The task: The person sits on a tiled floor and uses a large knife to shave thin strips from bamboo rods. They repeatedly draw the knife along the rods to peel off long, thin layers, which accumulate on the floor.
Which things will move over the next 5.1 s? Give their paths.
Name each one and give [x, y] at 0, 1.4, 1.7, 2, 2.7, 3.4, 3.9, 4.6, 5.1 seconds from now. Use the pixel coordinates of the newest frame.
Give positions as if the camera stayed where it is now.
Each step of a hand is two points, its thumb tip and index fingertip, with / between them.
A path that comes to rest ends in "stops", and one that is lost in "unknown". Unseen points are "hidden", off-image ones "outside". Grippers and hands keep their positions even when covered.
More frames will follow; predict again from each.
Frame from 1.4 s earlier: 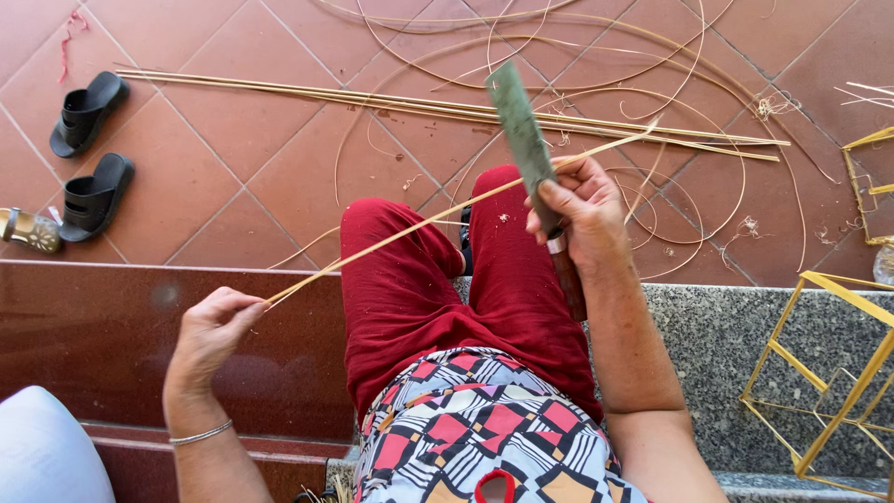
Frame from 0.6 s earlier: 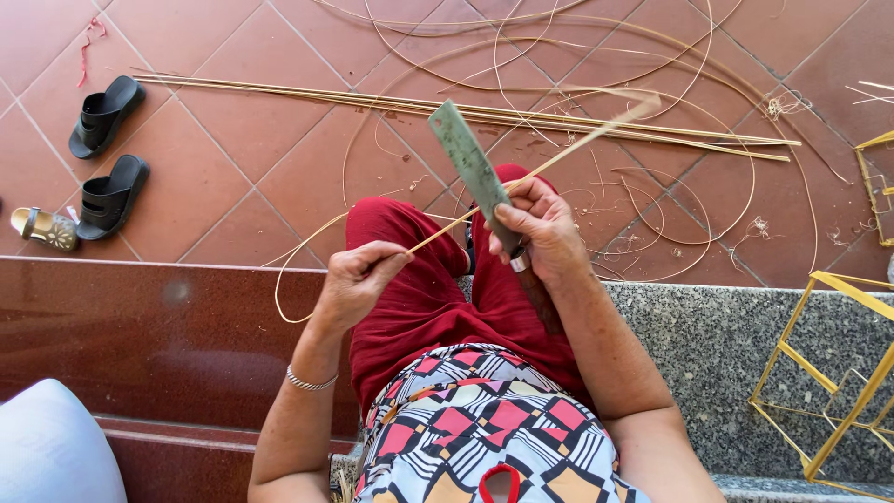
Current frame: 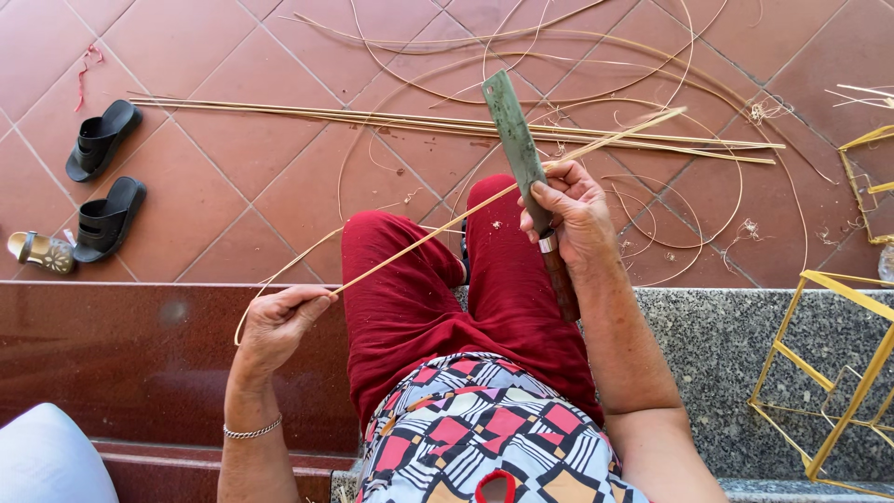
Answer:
large knife with wooden handle: [529, 182] [504, 213] [488, 226] [525, 198] [593, 173] [721, 156] [665, 231] [605, 204] [558, 224]
thin flexible bamboo strip: [447, 226] [558, 179] [543, 188] [488, 216] [487, 217] [417, 200] [398, 192] [446, 208] [451, 229]
left hand: [328, 303]/[332, 293] [407, 250]/[400, 209] [469, 232]/[469, 224] [442, 246]/[445, 240] [395, 263]/[398, 257] [354, 246]/[358, 243] [370, 211]/[373, 204] [429, 218]/[428, 208] [476, 252]/[477, 232]
right hand: [537, 181]/[543, 169] [512, 213]/[517, 200] [500, 229]/[500, 215] [538, 203]/[542, 189] [600, 176]/[614, 164] [732, 148]/[737, 143] [678, 195]/[660, 191] [557, 219]/[557, 205] [519, 227]/[526, 181]

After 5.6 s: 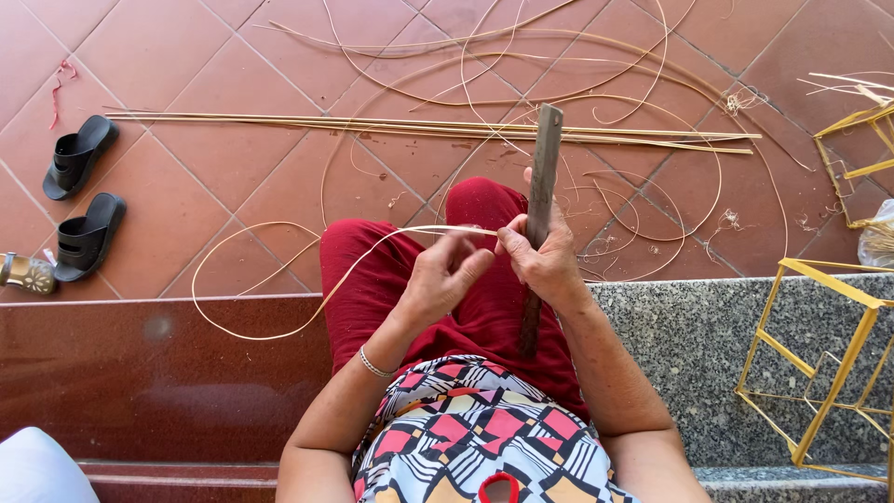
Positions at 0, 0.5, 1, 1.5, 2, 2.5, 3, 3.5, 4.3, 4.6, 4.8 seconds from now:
large knife with wooden handle: [538, 221] [509, 224] [502, 250] [500, 244] [576, 248] [627, 270] [566, 292] [474, 273] [516, 255] [524, 241] [526, 239]
thin flexible bamboo strip: [405, 231] [383, 202] [368, 210] [338, 220] [227, 253] [658, 16] [528, 121] [564, 195] [565, 191] [572, 190] [575, 190]
left hand: [485, 255]/[485, 244] [465, 214]/[477, 207] [487, 224]/[494, 238] [490, 224]/[499, 237] [161, 275]/[164, 269] [545, 84]/[575, 66] [464, 211]/[469, 211] [442, 267]/[452, 262] [393, 302]/[401, 293] [353, 310]/[360, 300] [323, 319]/[330, 309]
right hand: [504, 231]/[530, 169] [496, 237]/[535, 184] [620, 195]/[610, 198] [505, 273]/[498, 244] [573, 233]/[567, 247] [636, 255]/[624, 263] [575, 281]/[556, 245] [478, 268]/[460, 248] [521, 248]/[513, 236] [529, 237]/[521, 225] [532, 233]/[527, 222]

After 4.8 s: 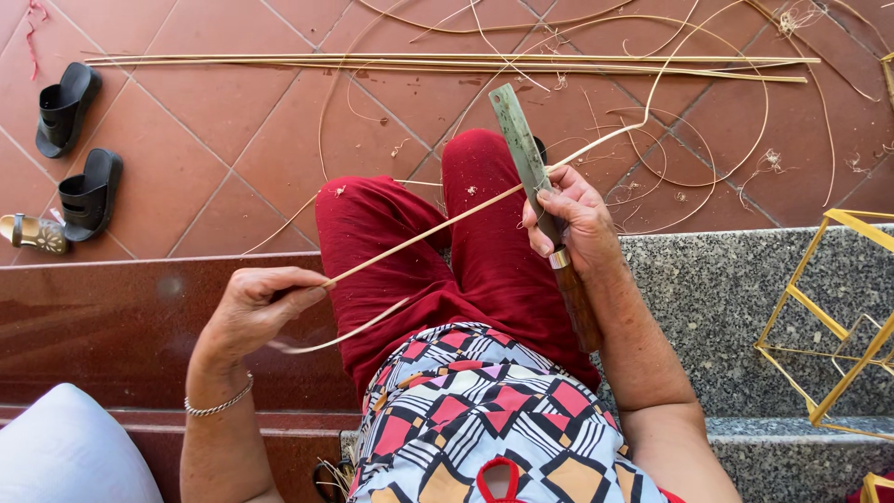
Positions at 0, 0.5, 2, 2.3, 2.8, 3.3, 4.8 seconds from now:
large knife with wooden handle: [539, 200] [556, 194] [521, 219] [535, 214] [550, 205] [585, 194] [516, 233]
thin flexible bamboo strip: [601, 141] [611, 145] [588, 148] [595, 153] [606, 152] [527, 194] [574, 177]
left hand: [320, 294]/[327, 283] [247, 306]/[252, 291] [429, 251]/[425, 246] [397, 266]/[391, 263] [364, 277]/[355, 272] [308, 278]/[303, 268] [463, 246]/[460, 241]
right hand: [546, 193]/[541, 179] [563, 185]/[562, 172] [528, 211]/[523, 195] [540, 204]/[538, 190] [555, 199]/[554, 184] [590, 186]/[592, 173] [519, 226]/[518, 217]

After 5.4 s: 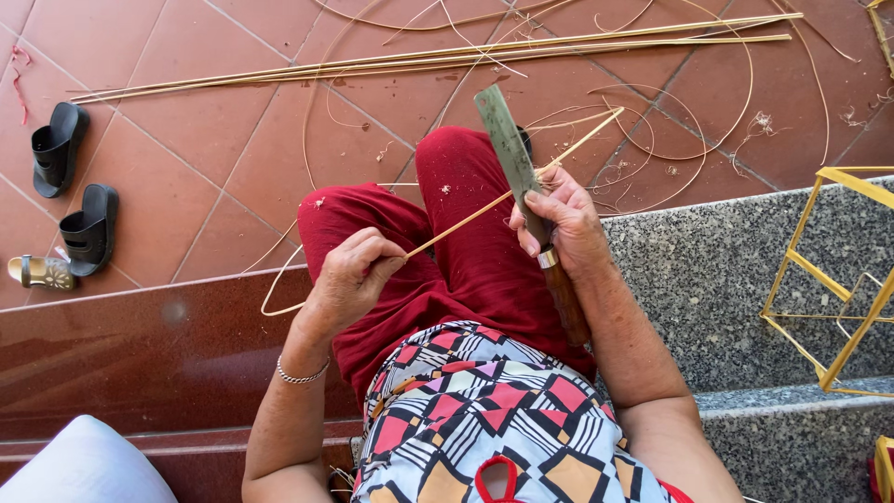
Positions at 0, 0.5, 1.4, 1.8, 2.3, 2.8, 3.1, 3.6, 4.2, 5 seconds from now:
large knife with wooden handle: [528, 203] [543, 190] [502, 210] [498, 211] [522, 197] [551, 184] [502, 206] [524, 198] [535, 189] [504, 218]
thin flexible bamboo strip: [573, 147] [484, 205] [553, 156] [550, 150] [469, 209] [468, 210] [466, 211] [476, 207] [462, 210] [467, 219]
left hand: [404, 262]/[401, 258] [370, 273]/[366, 270] [443, 242]/[442, 212] [457, 232]/[453, 227] [408, 247]/[405, 241] [380, 257]/[379, 245] [449, 241]/[451, 221] [441, 238]/[444, 234] [406, 249]/[413, 231] [451, 236]/[451, 230]
right hand: [531, 196]/[531, 185] [549, 183]/[550, 172] [507, 204]/[515, 188] [503, 210]/[506, 191] [528, 192]/[535, 174] [556, 177]/[563, 160] [508, 203]/[515, 182] [529, 195]/[535, 171] [541, 189]/[553, 162] [507, 215]/[508, 195]

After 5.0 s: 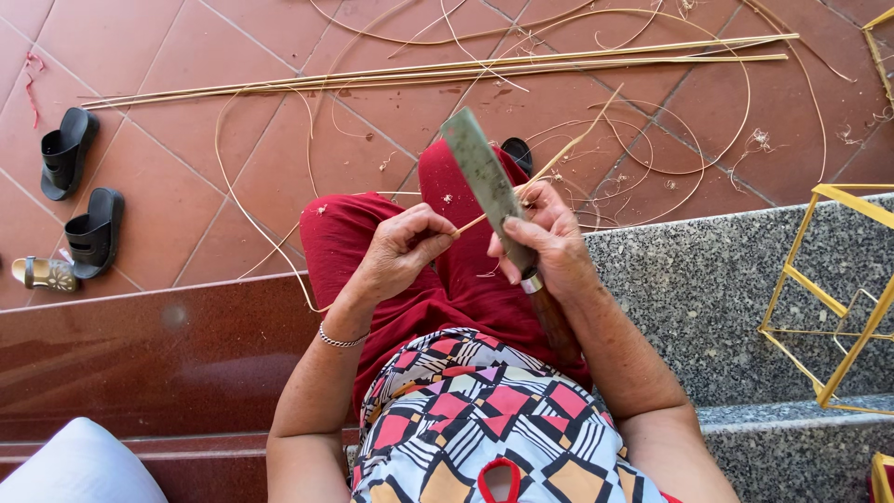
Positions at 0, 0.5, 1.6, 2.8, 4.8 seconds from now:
large knife with wooden handle: [506, 224] [528, 209] [509, 238] [698, 216] [633, 268]
thin flexible bamboo strip: [469, 224] [464, 228] [460, 215] [424, 204] hidden
left hand: [453, 240]/[454, 235] [426, 254]/[426, 247] [442, 231]/[450, 225] [410, 219]/[415, 214] unknown
right hand: [509, 220]/[510, 201] [536, 210]/[541, 185] [517, 236]/[505, 183] [742, 174]/[749, 139] [635, 229]/[619, 224]

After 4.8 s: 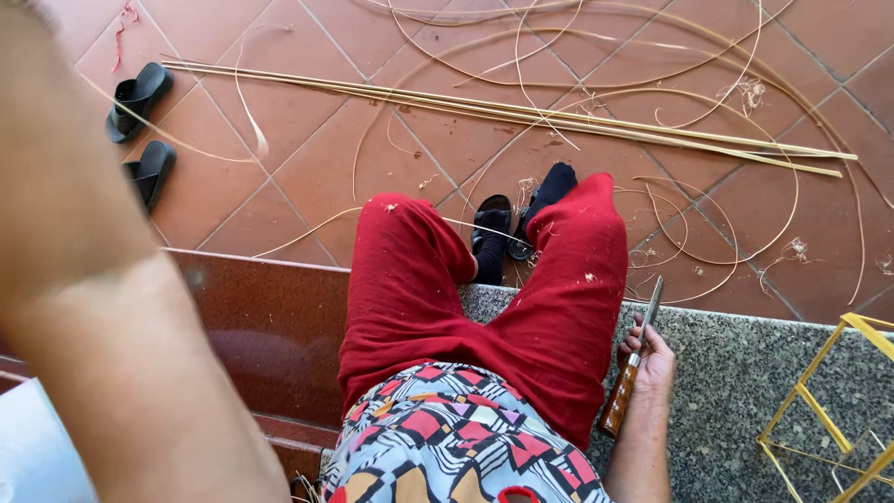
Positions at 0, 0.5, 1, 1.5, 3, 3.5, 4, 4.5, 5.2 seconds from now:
large knife with wooden handle: [637, 349] [630, 347] hidden hidden [522, 295] [404, 316] [414, 299] [418, 286] [446, 270]
thin flexible bamboo strip: hidden [635, 70] [725, 52] hidden hidden hidden hidden hidden hidden
thin flexible bamboo strip: [475, 226] [475, 226] [475, 226] [475, 226] [466, 177] [483, 209] [494, 200] [502, 185] [550, 172]
right hand: [647, 312]/[633, 302] [631, 301]/[621, 294] [609, 294]/[592, 291] [590, 293]/[578, 296] [524, 276]/[518, 236] [404, 310]/[403, 280] [415, 295]/[416, 272] [421, 284]/[424, 261] [449, 267]/[457, 242]

